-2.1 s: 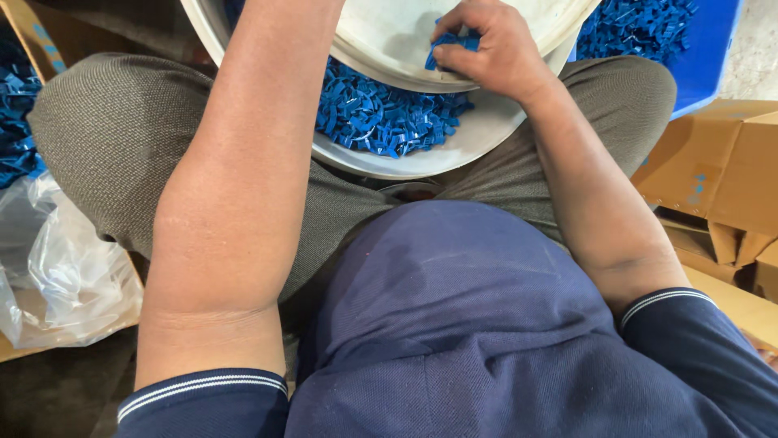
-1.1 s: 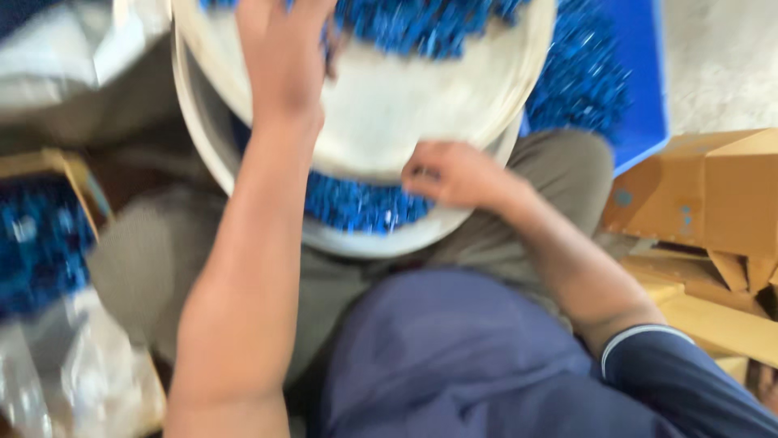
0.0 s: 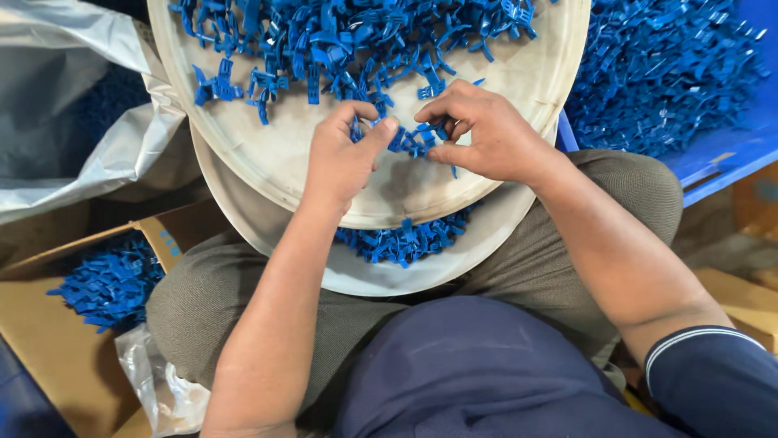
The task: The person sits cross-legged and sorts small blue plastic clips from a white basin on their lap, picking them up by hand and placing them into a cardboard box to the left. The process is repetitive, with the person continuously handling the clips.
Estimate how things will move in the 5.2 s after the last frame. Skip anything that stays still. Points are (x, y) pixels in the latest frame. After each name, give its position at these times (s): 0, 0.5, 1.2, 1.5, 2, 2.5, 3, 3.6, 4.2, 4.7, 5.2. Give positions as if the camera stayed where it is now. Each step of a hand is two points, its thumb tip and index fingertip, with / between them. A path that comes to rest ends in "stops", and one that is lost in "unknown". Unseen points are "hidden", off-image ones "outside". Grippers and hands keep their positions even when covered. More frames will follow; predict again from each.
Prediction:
handful of blue clips: (359, 129) (384, 144) (394, 163) (384, 143) (354, 135) (371, 143) (384, 153) (360, 138) (358, 143) (377, 151) (372, 145)
left hand: (394, 120)/(383, 121) (414, 140)/(409, 153) (400, 135)/(402, 147) (406, 126)/(401, 128) (347, 100)/(356, 94) (367, 105)/(377, 98) (384, 109)/(395, 119) (383, 122)/(367, 114) (379, 123)/(363, 109) (401, 135)/(389, 131) (392, 136)/(383, 126)
right hand: (433, 156)/(423, 119) (425, 139)/(418, 121) (442, 127)/(429, 122) (436, 134)/(425, 119) (458, 170)/(456, 143) (433, 178)/(435, 157) (418, 185)/(422, 145) (454, 140)/(455, 116) (455, 147)/(458, 126) (466, 157)/(456, 133) (458, 129)/(445, 102)

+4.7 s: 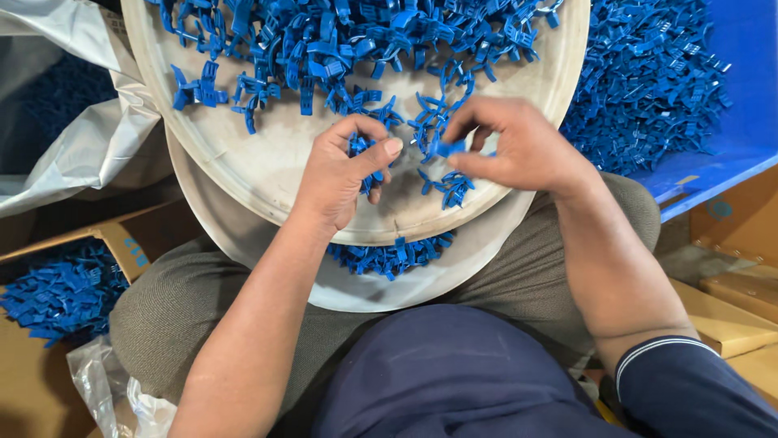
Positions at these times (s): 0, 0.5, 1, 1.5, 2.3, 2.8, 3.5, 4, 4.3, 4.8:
handful of blue clips: (365, 162) (360, 155) (381, 163) (380, 174) (318, 154) outside hidden hidden hidden hidden
handful of blue clips: hidden hidden hidden hidden hidden hidden hidden (379, 124) (387, 138) (374, 156)
left hand: (391, 147)/(378, 141) (382, 147)/(373, 135) (418, 174)/(400, 176) (403, 171)/(401, 176) (328, 111)/(322, 120) outside (401, 171)/(393, 122) (395, 134)/(390, 128) (395, 145)/(398, 132) (384, 161)/(383, 155)
right hand: (457, 174)/(448, 149) (449, 142)/(437, 113) (425, 172)/(401, 131) (420, 183)/(417, 152) (444, 167)/(440, 151) (444, 186)/(443, 171) (435, 139)/(426, 130) (434, 113)/(434, 110) (421, 126)/(425, 112) (422, 132)/(424, 121)

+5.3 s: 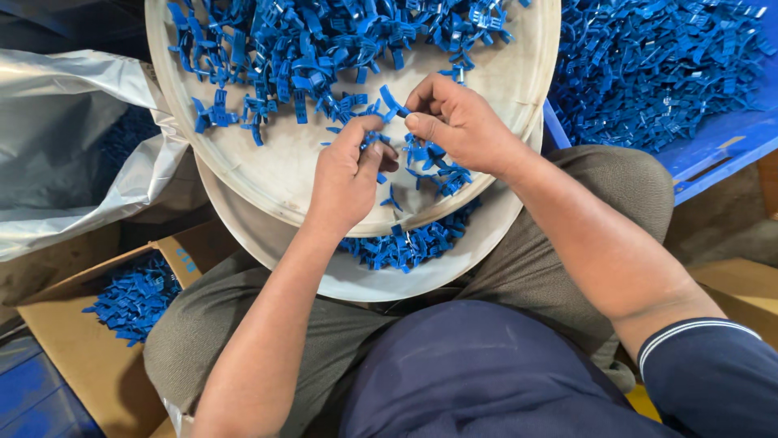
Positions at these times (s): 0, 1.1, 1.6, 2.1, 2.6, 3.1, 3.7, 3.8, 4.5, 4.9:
handful of blue clips: (373, 141) (363, 146) (355, 147) (389, 173) (349, 133) (347, 138) (366, 145) (368, 145) (372, 159) (369, 164)
blue plastic clip: (393, 103) (372, 140) hidden hidden hidden hidden hidden hidden hidden hidden
left hand: (378, 149)/(384, 132) (394, 145)/(387, 138) (391, 144)/(383, 146) (392, 181)/(382, 172) (345, 119)/(351, 121) (361, 119)/(366, 122) (380, 125)/(378, 116) (380, 124)/(379, 119) (367, 121)/(377, 125) (379, 134)/(380, 136)
right hand: (410, 123)/(412, 112) (403, 146)/(386, 131) (403, 162)/(397, 151) (403, 162)/(396, 149) (435, 128)/(440, 120) (461, 127)/(462, 109) (432, 152)/(418, 144) (430, 160)/(418, 142) (426, 120)/(416, 97) (461, 96)/(454, 71)

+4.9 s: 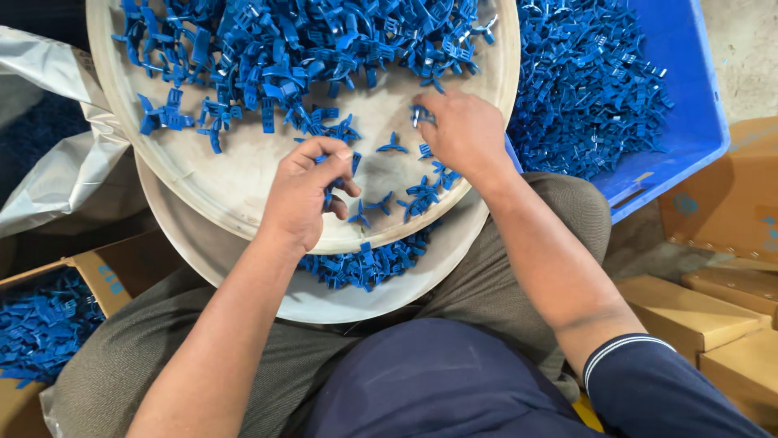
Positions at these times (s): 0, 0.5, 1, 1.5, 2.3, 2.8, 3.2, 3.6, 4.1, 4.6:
handful of blue clips: (331, 185) (349, 189) (325, 179) (321, 185) (330, 176) (331, 175) (335, 178) (334, 188) (304, 176) (302, 234)
left hand: (344, 156)/(344, 158) (341, 141)/(361, 151) (324, 134)/(332, 155) (319, 134)/(330, 146) (333, 133)/(340, 151) (315, 121)/(345, 146) (346, 134)/(347, 153) (334, 131)/(351, 161) (301, 122)/(315, 138) (282, 196)/(295, 197)
right hand: (422, 127)/(417, 103) (396, 161)/(382, 125) (409, 137)/(412, 125) (419, 104)/(419, 88) (387, 161)/(393, 155) (380, 161)/(375, 135) (386, 159)/(387, 142) (375, 173)/(382, 160) (372, 190)/(374, 180) (333, 145)/(337, 117)

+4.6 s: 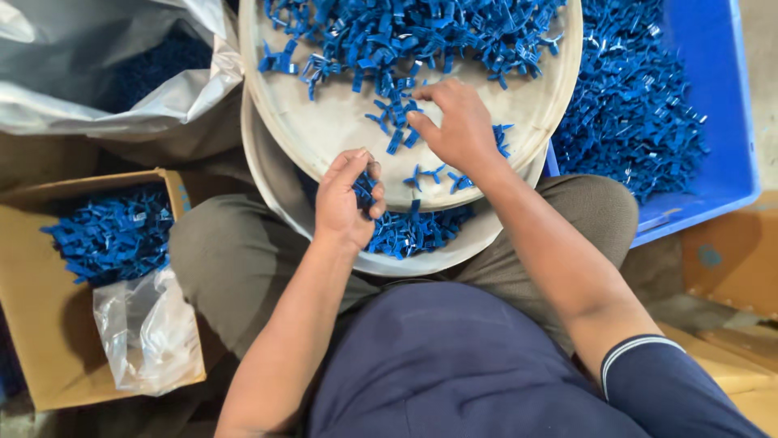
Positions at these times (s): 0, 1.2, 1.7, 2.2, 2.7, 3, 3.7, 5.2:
handful of blue clips: hidden hidden hidden (243, 170) (249, 164) (252, 163) (304, 166) (378, 155)
left hand: (357, 153)/(365, 158) (397, 171)/(385, 172) (396, 171)/(391, 182) (222, 132)/(222, 127) (225, 125)/(225, 124) (226, 123)/(226, 124) (312, 138)/(315, 143) (384, 143)/(390, 164)
right hand: (407, 121)/(417, 98) (420, 183)/(420, 163) (421, 156)/(431, 146) (336, 180)/(295, 147) (372, 149)/(361, 129) (319, 180)/(296, 163) (398, 140)/(397, 131) (437, 159)/(425, 137)

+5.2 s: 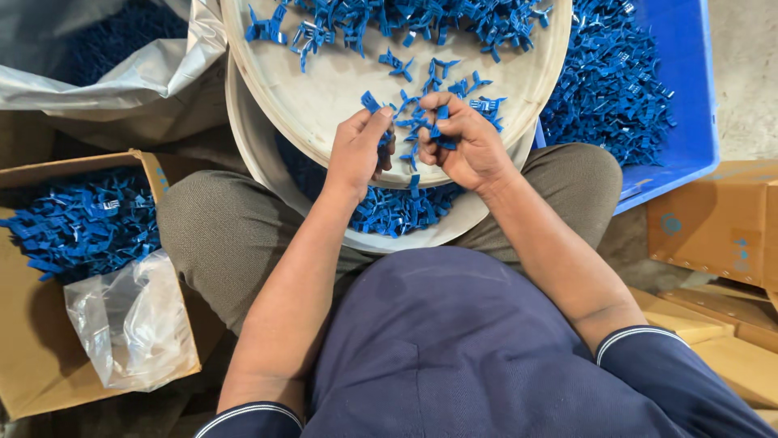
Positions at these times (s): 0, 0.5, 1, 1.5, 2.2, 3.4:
handful of blue clips: (379, 122) (380, 120) (382, 122) (380, 145) (334, 129) (370, 127)
left hand: (386, 109)/(390, 132) (394, 118)/(397, 138) (396, 131)/(397, 147) (355, 97)/(392, 121) (331, 94)/(330, 92) (398, 122)/(393, 124)
right hand: (441, 125)/(428, 103) (422, 117)/(416, 106) (424, 121)/(420, 102) (406, 137)/(404, 116) (409, 189)/(410, 178) (398, 139)/(395, 107)

